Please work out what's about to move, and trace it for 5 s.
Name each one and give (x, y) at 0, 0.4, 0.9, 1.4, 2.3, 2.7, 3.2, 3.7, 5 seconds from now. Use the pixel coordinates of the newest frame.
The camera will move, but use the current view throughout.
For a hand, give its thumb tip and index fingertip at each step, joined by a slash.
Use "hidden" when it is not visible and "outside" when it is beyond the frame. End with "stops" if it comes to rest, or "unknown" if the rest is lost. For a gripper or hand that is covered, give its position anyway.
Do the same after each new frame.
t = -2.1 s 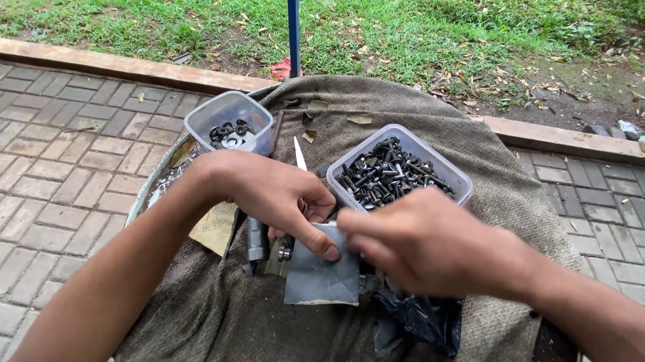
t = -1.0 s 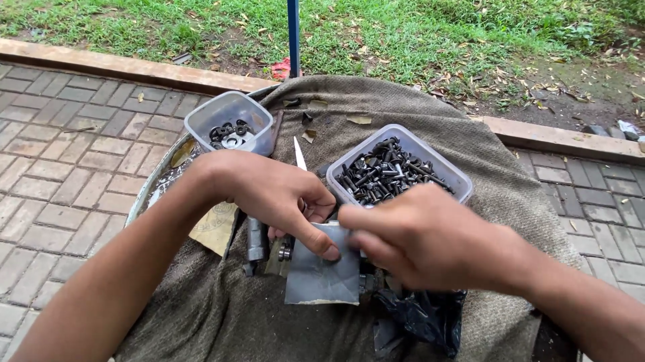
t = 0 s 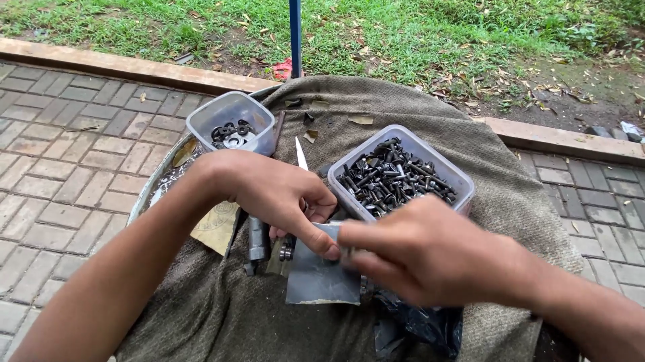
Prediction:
right hand: (351, 261)/(352, 259) (353, 252)/(370, 251) (352, 244)/(375, 240) (354, 252)/(370, 258) (353, 244)/(380, 245) (342, 296)/(367, 288) (350, 273)/(349, 279) (348, 243)/(380, 242) (351, 265)/(371, 269)

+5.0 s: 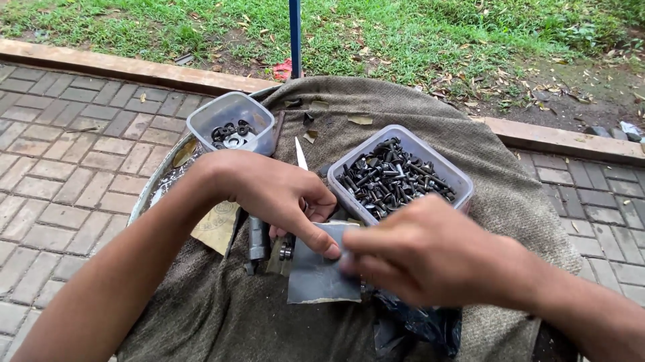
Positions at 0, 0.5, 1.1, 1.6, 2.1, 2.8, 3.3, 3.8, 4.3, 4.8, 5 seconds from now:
small round metal part: hidden (353, 253) (352, 249) (354, 253) (356, 234) (353, 276) (351, 250) (353, 230) (354, 247) (350, 273) (353, 243)
right hand: (350, 264)/(370, 268) (352, 265)/(360, 247) (357, 257)/(358, 246) (353, 262)/(359, 251) (353, 241)/(361, 232) (348, 284)/(355, 279) (354, 255)/(358, 252) (354, 241)/(359, 232) (358, 258)/(352, 255) (347, 285)/(352, 282) (360, 250)/(366, 253)

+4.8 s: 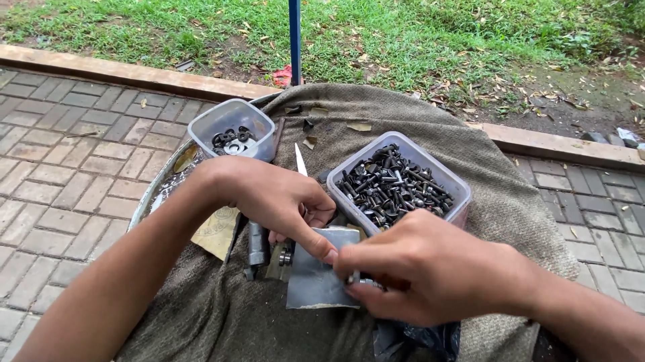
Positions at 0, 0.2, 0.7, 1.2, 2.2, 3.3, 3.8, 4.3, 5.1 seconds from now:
small round metal part: (349, 279) (352, 249) (353, 224) (349, 260) (349, 266) (352, 266) (351, 272) (353, 247) (353, 244)
right hand: (345, 290)/(351, 287) (358, 255)/(365, 258) (354, 233)/(357, 227) (349, 273)/(338, 263) (351, 276)/(336, 267) (347, 282)/(361, 260) (349, 284)/(348, 273) (349, 254)/(363, 253) (351, 251)/(366, 249)

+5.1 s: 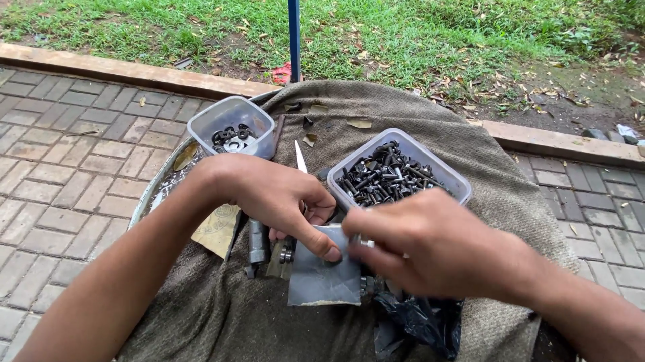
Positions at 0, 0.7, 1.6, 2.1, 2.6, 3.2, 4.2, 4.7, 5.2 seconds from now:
small round metal part: (353, 240) (352, 247) (351, 258) (350, 266) (350, 260) (348, 276) (391, 182) (394, 176) (412, 165)
left hand: (334, 263)/(300, 229) (333, 261)/(300, 229) (333, 262)/(300, 233) (330, 260)/(298, 232) (332, 261)/(299, 232) (330, 259)/(299, 231) (335, 262)/(303, 225) (380, 190)/(383, 156) (408, 177)/(409, 153)
right hand: (351, 247)/(366, 246) (351, 253)/(354, 253) (346, 274)/(355, 257) (346, 276)/(346, 268) (347, 272)/(343, 261) (342, 285)/(347, 279) (397, 172)/(378, 189) (395, 161)/(383, 188) (414, 144)/(426, 181)

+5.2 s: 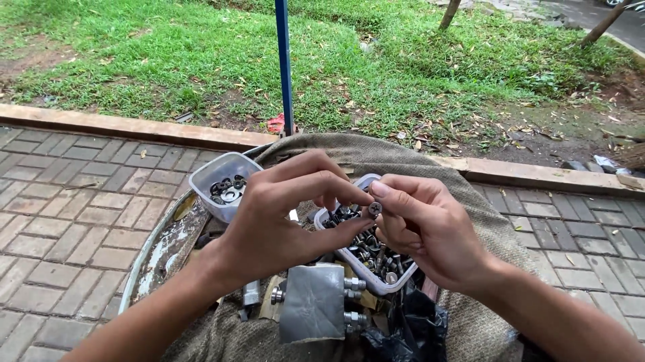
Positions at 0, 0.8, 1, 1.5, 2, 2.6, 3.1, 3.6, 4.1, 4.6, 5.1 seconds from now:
small round metal part: (375, 209) (364, 199) (365, 201) (355, 198) (346, 186) (365, 228) (369, 238) (364, 228) (365, 237) (375, 255) (371, 245)
left hand: (371, 220)/(368, 201) (358, 208)/(354, 194) (360, 209)/(353, 195) (350, 193)/(349, 193) (343, 186)/(342, 183) (361, 221)/(363, 220) (363, 221)/(368, 227) (358, 216)/(363, 217) (364, 224)/(366, 225) (371, 234)/(375, 245) (362, 232)/(369, 231)
right hand: (377, 191)/(390, 222) (353, 226)/(376, 241) (358, 251)/(383, 253) (353, 268)/(351, 263) (351, 265)/(345, 256) (357, 247)/(378, 240) (369, 246)/(391, 255) (376, 220)/(389, 241) (385, 246)/(394, 241) (374, 253)/(400, 271) (379, 255)/(405, 260)

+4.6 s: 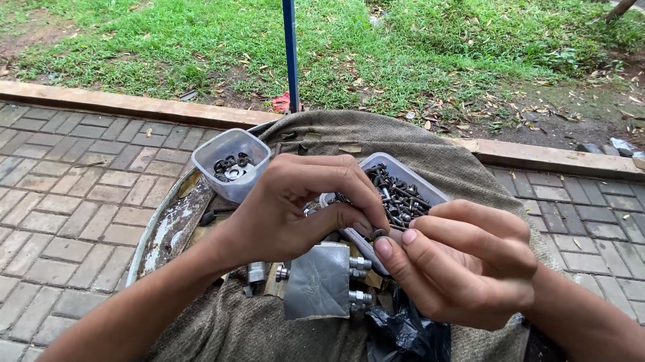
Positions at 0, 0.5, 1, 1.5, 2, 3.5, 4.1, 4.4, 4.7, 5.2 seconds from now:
small round metal part: (380, 234) (376, 223) (374, 222) (372, 217) (362, 200) (334, 271) (335, 266) (335, 266) (336, 273) (330, 288)
left hand: (376, 212)/(380, 223) (367, 210)/(374, 209) (366, 211)/(372, 207) (366, 209)/(367, 199) (362, 210)/(358, 178) (323, 263)/(291, 244) (322, 273)/(288, 247) (322, 277)/(287, 255) stops
right hand: (379, 232)/(406, 251) (384, 235)/(411, 240) (390, 233)/(400, 229) (392, 228)/(401, 204) (360, 221)/(364, 199) (339, 271)/(328, 267) (334, 270)/(333, 267) (333, 271)/(336, 266) (330, 278)/(335, 271) (324, 290)/(332, 289)

